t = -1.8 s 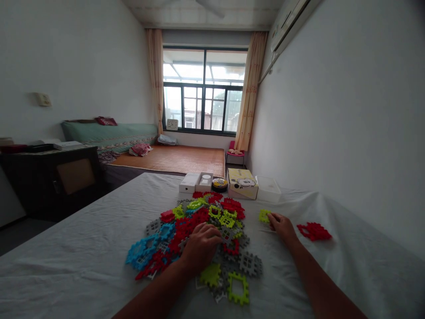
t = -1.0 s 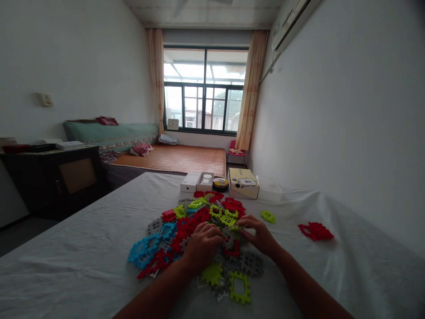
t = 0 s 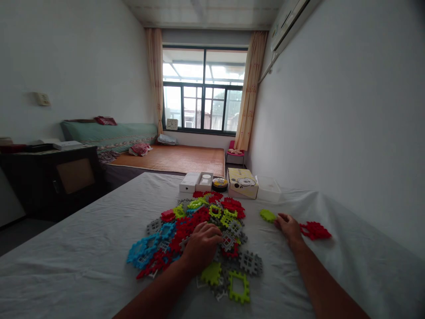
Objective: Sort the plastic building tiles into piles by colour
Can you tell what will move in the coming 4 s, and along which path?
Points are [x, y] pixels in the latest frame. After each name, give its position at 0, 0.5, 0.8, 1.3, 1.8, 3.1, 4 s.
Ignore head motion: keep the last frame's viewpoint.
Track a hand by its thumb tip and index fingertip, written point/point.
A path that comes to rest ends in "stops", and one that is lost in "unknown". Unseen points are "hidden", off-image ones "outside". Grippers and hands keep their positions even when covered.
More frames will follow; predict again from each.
lime green lattice tile: [227, 221] [227, 221] [227, 221] [227, 221] [228, 231] [268, 219] [269, 216]
right hand: [277, 215]/[275, 214] [261, 220]/[256, 216] [264, 221]/[257, 216] [253, 221]/[248, 216] [237, 226]/[239, 231] [280, 224]/[271, 219] [236, 233]/[234, 220]

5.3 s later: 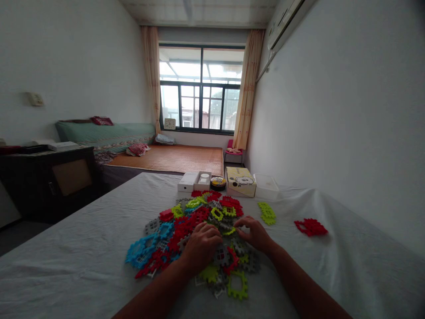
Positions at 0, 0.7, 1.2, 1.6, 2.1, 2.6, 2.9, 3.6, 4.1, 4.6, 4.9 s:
lime green frame tile: [230, 231] [269, 212] hidden hidden hidden hidden hidden hidden hidden hidden hidden
lime green ring tile: [229, 211] [229, 211] [229, 211] [229, 211] [231, 211] [243, 208] [268, 210] [267, 212] hidden hidden hidden
lime green cut-out tile: [217, 214] [217, 214] [217, 214] [217, 214] [217, 214] [217, 214] [217, 214] [217, 214] [221, 221] [269, 213] [268, 212]
right hand: [238, 230]/[234, 228] [277, 212]/[276, 214] [260, 215]/[258, 216] [238, 223]/[231, 210] [238, 222]/[233, 214] [251, 211]/[249, 210] [276, 210]/[273, 208] [239, 220]/[233, 213] [231, 225]/[226, 220] [275, 209]/[276, 208] [277, 212]/[276, 207]

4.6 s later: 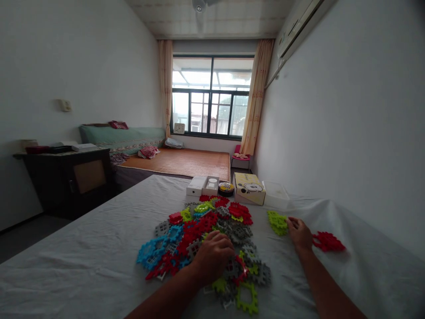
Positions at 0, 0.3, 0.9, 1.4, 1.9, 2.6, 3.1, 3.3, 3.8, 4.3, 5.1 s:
lime green openwork tile: [236, 218] [236, 218] [236, 218] [234, 214] [278, 217] hidden hidden hidden hidden hidden hidden
bunch of lime green tiles: hidden hidden hidden hidden hidden [273, 219] [277, 219] [277, 219] [274, 220] [272, 220] [372, 293]
left hand: [230, 254]/[236, 259] [229, 255]/[236, 259] [232, 257]/[237, 261] [232, 258]/[236, 261] [232, 257]/[237, 262] [244, 287]/[252, 283] [246, 305]/[247, 290] [245, 304]/[244, 291] [245, 304]/[243, 291] [245, 304]/[242, 290] [245, 302]/[248, 290]
right hand: [286, 219]/[288, 218] [289, 222]/[288, 217] [257, 224]/[253, 220] [241, 217]/[240, 218] [288, 218]/[290, 217] [271, 216]/[268, 213] [242, 232]/[240, 226] [261, 218]/[260, 213] [277, 213]/[279, 209] [264, 217]/[265, 210] [357, 279]/[350, 266]

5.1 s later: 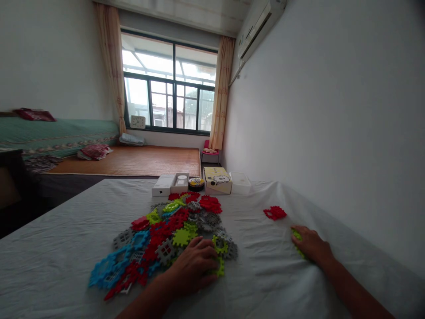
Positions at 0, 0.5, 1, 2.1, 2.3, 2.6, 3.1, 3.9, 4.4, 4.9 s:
small grey tile: hidden hidden [208, 218] [240, 205] [240, 205] hidden hidden hidden hidden hidden
grey lattice tile: hidden hidden hidden [225, 230] [228, 231] [240, 204] [238, 204] hidden hidden hidden
grey openwork tile: hidden hidden hidden hidden hidden [223, 226] [227, 224] [239, 205] hidden hidden
grey frame tile: hidden hidden hidden hidden hidden hidden [214, 215] [215, 216] [224, 208] [240, 206]
left hand: [216, 282]/[218, 271] [210, 256]/[213, 254] [209, 254]/[214, 254] [208, 250]/[213, 249] stops
right hand: [293, 235]/[289, 228] [238, 227]/[234, 221] [215, 225]/[212, 218] [232, 237]/[226, 228] [233, 227]/[232, 223] [241, 203]/[244, 205] [230, 235]/[224, 224] [220, 218]/[219, 214] [228, 206]/[229, 211] [245, 200]/[246, 200]

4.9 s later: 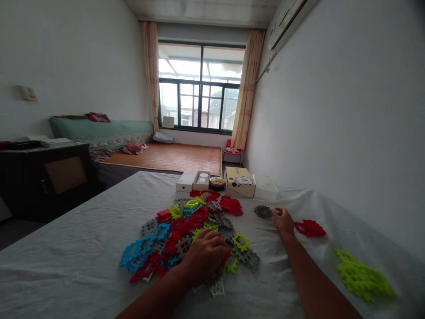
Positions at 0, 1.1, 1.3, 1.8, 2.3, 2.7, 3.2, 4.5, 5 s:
lime green round-hole tile: [240, 242] [240, 242] [240, 242] [240, 241] [243, 230] stops
grey square tile: hidden hidden hidden hidden hidden [231, 234] [250, 206] [261, 212] [261, 212]
left hand: [226, 254]/[230, 257] [225, 253]/[229, 256] [226, 254]/[230, 257] [226, 253]/[229, 256] [226, 254]/[229, 257] [225, 254]/[229, 256] [226, 253]/[229, 255] [194, 225]/[203, 219] [215, 257]/[217, 250]
right hand: [271, 206]/[272, 207] [274, 206]/[276, 206] [271, 209]/[274, 209] [242, 240]/[239, 229] [242, 221]/[240, 218] [230, 243]/[226, 234] [255, 207]/[256, 207] [234, 219]/[232, 219] [228, 229]/[227, 229]

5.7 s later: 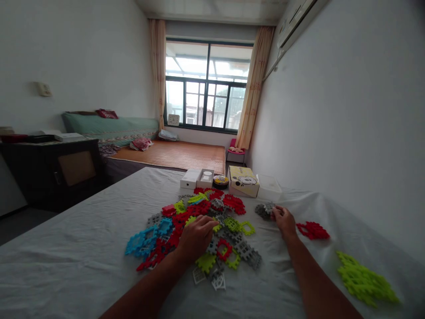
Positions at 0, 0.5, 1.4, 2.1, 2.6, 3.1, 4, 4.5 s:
grey toothed tile: hidden [235, 219] [244, 215] [266, 208] hidden hidden hidden hidden
grey lattice tile: hidden hidden hidden [243, 234] [248, 221] [256, 217] [269, 209] [269, 209]
grey grid tile: hidden hidden hidden hidden hidden [210, 244] [210, 244] [216, 221]
left hand: [212, 228]/[221, 223] [208, 228]/[216, 226] [209, 230]/[217, 229] [209, 231]/[218, 230] [209, 231]/[217, 230] [197, 215]/[200, 208] [200, 221]/[206, 214] [202, 225]/[209, 222]
right hand: [271, 205]/[269, 206] [239, 222]/[240, 222] [250, 212]/[249, 213] [249, 232]/[246, 226] [253, 219]/[253, 219] unknown

